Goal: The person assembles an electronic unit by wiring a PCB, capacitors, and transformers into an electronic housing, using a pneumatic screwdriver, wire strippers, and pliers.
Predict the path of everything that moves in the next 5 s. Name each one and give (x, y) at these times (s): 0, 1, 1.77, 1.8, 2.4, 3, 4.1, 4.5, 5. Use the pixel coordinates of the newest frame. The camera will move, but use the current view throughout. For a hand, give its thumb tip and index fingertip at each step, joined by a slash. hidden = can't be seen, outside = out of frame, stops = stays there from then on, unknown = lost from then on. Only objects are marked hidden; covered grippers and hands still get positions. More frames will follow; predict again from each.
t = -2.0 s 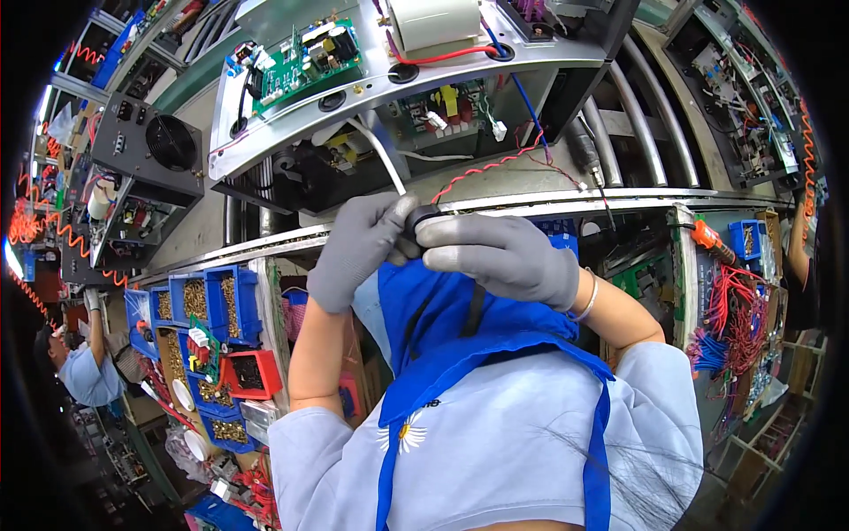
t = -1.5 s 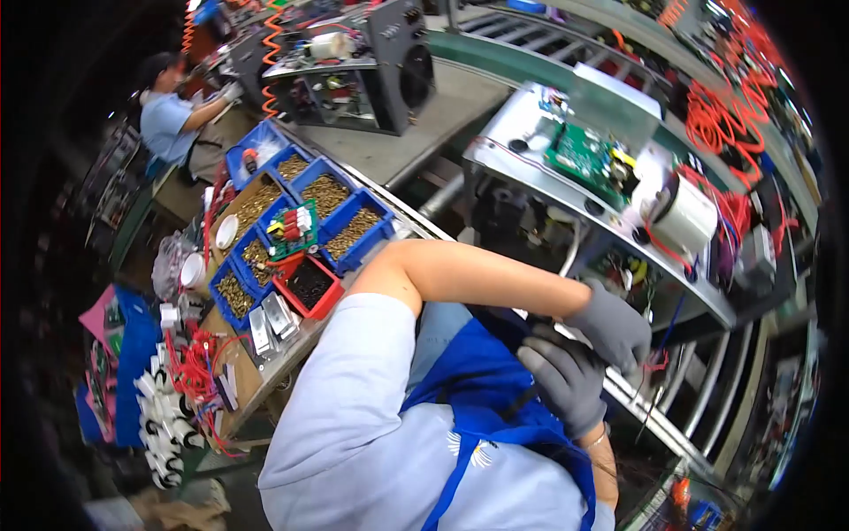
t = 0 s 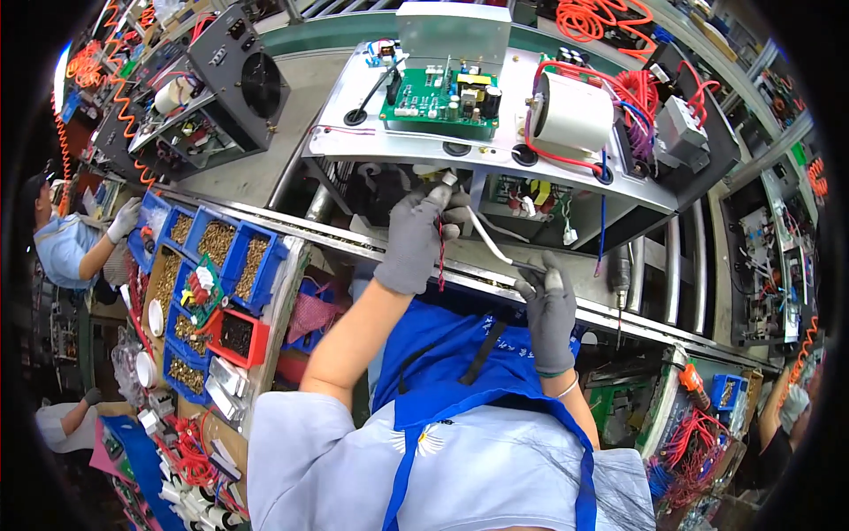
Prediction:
black ring sensor with twisted red lead: (440, 250) (436, 237) (448, 248) (447, 248) (454, 234) (470, 238) (460, 247) (305, 48) (420, 177)
left hand: (443, 186)/(454, 185) (437, 166)/(448, 157) (448, 170)/(453, 151) (447, 169)/(452, 150) (432, 149)/(447, 144) (462, 144)/(471, 152) (469, 164)/(473, 184) (129, 76)/(154, 64) (393, 223)/(408, 249)
right hand: (558, 271)/(547, 253) (541, 276)/(526, 261) (537, 280)/(523, 265) (536, 281)/(523, 265) (540, 279)/(524, 265) (544, 278)/(527, 262) (546, 280)/(529, 262) (548, 277)/(531, 261) (557, 293)/(542, 276)

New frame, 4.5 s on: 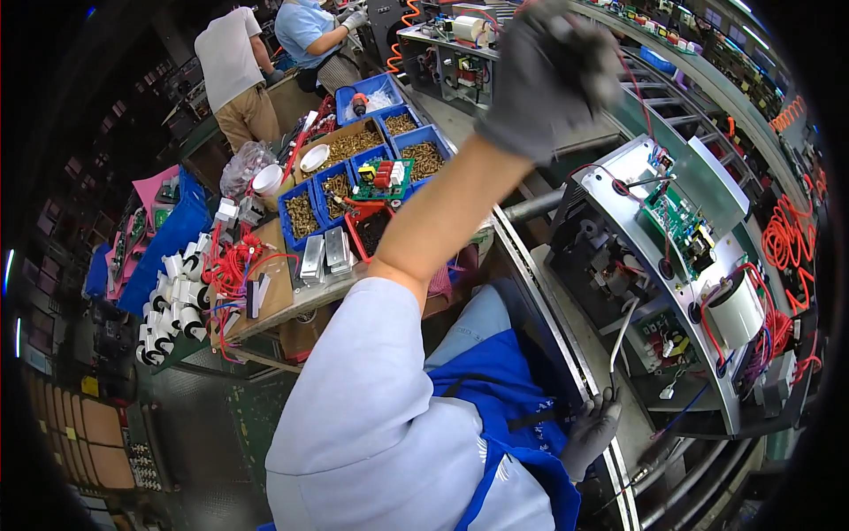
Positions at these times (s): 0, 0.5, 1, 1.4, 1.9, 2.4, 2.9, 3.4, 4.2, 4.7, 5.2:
black ring sensor with twisted red lead: (645, 119) (634, 265) (629, 245) stops
white sleeved cable: (618, 342) (618, 336) (616, 321) (631, 301) (629, 312) (629, 293) (620, 282) (608, 254) (632, 300) (633, 298) (636, 294)
left hand: (533, 4)/(568, 23) (591, 276)/(578, 302) (625, 322)/(612, 355) (625, 349)/(594, 357) (627, 355)/(601, 372) (610, 329)/(598, 338) (594, 310)/(585, 320) (578, 272)/(581, 279) (611, 299)/(608, 302) (631, 342)/(613, 284) (624, 316)/(630, 289)
right hand: (622, 409)/(619, 389) (626, 421)/(626, 401) (615, 376)/(597, 370) (637, 360)/(609, 379) (624, 377)/(624, 371) (613, 349)/(604, 365) (613, 339)/(595, 334) (608, 338)/(602, 331) (619, 337)/(615, 332) (631, 335)/(623, 315) (629, 352)/(626, 341)

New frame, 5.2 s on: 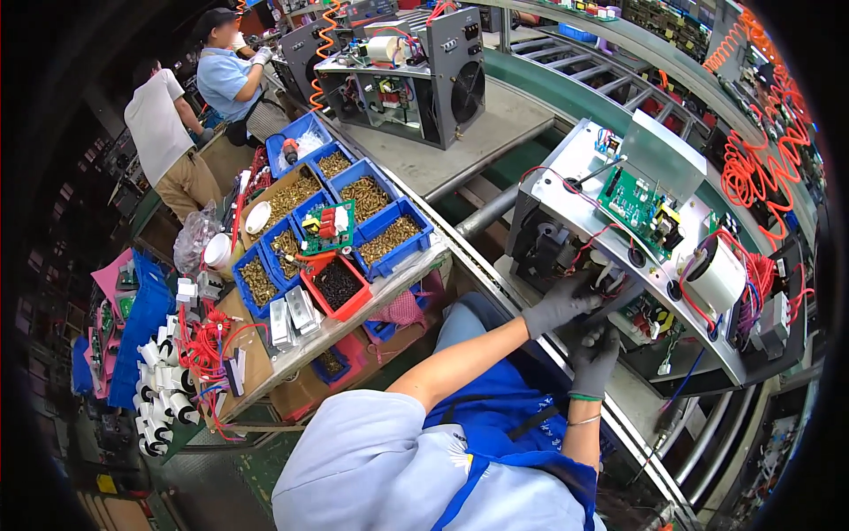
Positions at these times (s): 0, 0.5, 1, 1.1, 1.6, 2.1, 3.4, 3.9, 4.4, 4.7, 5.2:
white sleeved cable: (610, 281) (614, 282) (615, 289) (614, 290) (600, 265) (597, 271) (604, 278) stops
left hand: (602, 303)/(602, 274) (600, 297)/(601, 274) (613, 330)/(599, 290) (614, 330)/(603, 289) (604, 281)/(600, 270) (596, 284)/(581, 283) (385, 199)/(373, 182) (308, 206)/(287, 202) (299, 211)/(293, 213) (284, 197)/(284, 193) (267, 191)/(268, 197)
right hand: (615, 331)/(610, 322) (616, 333)/(609, 327) (622, 341)/(621, 326) (623, 342)/(618, 327) (602, 327)/(597, 316) (599, 314)/(598, 320) (601, 375)/(598, 364) (592, 360)/(591, 354) (592, 356)/(596, 348) stops

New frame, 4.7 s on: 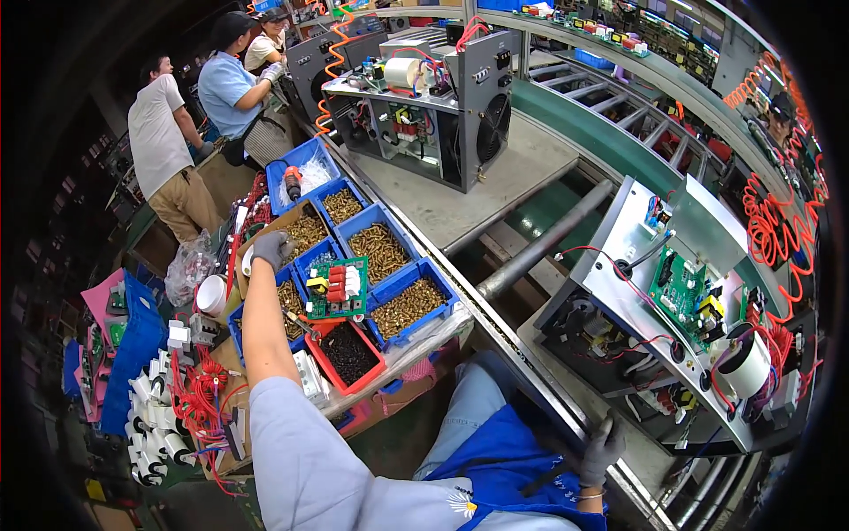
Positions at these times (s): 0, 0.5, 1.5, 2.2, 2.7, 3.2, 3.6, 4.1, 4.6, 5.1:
pneumatic screwdriver: (679, 473) (682, 468) (687, 460) (698, 483) (708, 512) (630, 509) (613, 490) (604, 493) (604, 500) (606, 501)
handful of brass screws: (289, 248) (276, 243) hidden (530, 430) hidden hidden hidden (557, 414) (570, 412) (578, 409)
left hand: (279, 234)/(279, 230) (260, 226)/(261, 233) (405, 315)/(418, 318) (545, 413)/(558, 416) (635, 449)/(635, 475) (634, 453)/(609, 478) (607, 452)/(594, 471) (576, 392)/(573, 409) (586, 399)/(586, 407) (602, 382)/(600, 400)
right hand: (609, 420)/(611, 412) (609, 414)/(609, 407) (693, 454)/(707, 448) (733, 432)/(730, 431) (731, 501)/(742, 482) (663, 480)/(662, 466) (628, 487)/(604, 483) (609, 514)/(594, 474) (599, 530)/(595, 482) outside/(600, 478)

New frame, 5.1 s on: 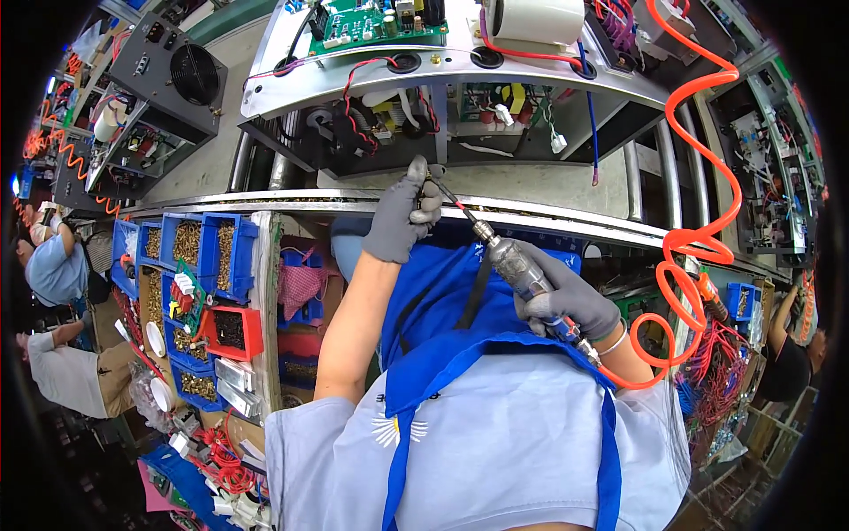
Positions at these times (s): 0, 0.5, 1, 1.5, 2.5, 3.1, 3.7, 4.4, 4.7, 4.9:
pneumatic screwdriver: (519, 269) (536, 261) (534, 245) (517, 219) (512, 228) (551, 266) (563, 260) (568, 241) (561, 222) (565, 224)
handful of brass screws: (421, 199) (435, 197) (472, 174) hidden hidden (477, 185) (488, 179) hidden hidden hidden
left hand: (416, 158)/(440, 173) (436, 155)/(457, 167) (458, 133)/(483, 157) (474, 111)/(511, 111) (479, 132)/(500, 131) (480, 151)/(489, 158) (498, 146)/(502, 166) (512, 145)/(514, 157) (516, 145)/(517, 146) (520, 144)/(524, 143)
right hand: (536, 312)/(503, 247) (568, 289)/(516, 254) (550, 282)/(521, 227) (524, 245)/(506, 210) (528, 246)/(496, 226) (565, 294)/(539, 249) (583, 279)/(547, 247) (582, 260)/(552, 229) (571, 236)/(550, 214) (576, 231)/(553, 221)

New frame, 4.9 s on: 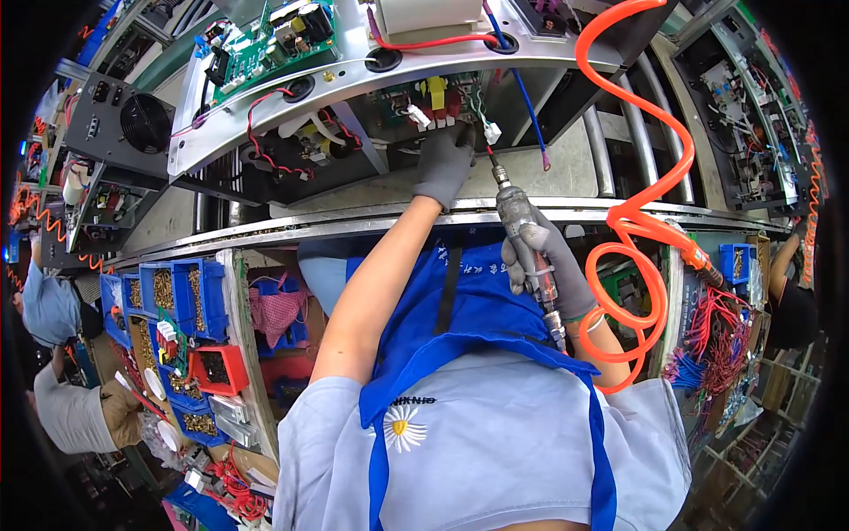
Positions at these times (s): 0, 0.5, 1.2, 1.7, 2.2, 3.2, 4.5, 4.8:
pneumatic screwdriver: (519, 218) (515, 223) (490, 246) (491, 228) (508, 264) (485, 264) (451, 234) (471, 277)
left hand: (467, 137)/(472, 135) (473, 133)/(470, 133) (431, 148)/(419, 132) (436, 131)/(435, 129) (418, 161)/(430, 165) (388, 162)/(407, 170) (386, 175)/(397, 172) (381, 162)/(394, 163)
right hand: (530, 225)/(508, 215) (528, 231)/(503, 226) (533, 246)/(503, 234) (541, 251)/(524, 222) (524, 289)/(490, 246) (522, 274)/(472, 261) (452, 247)/(444, 213) (471, 315)/(459, 251)

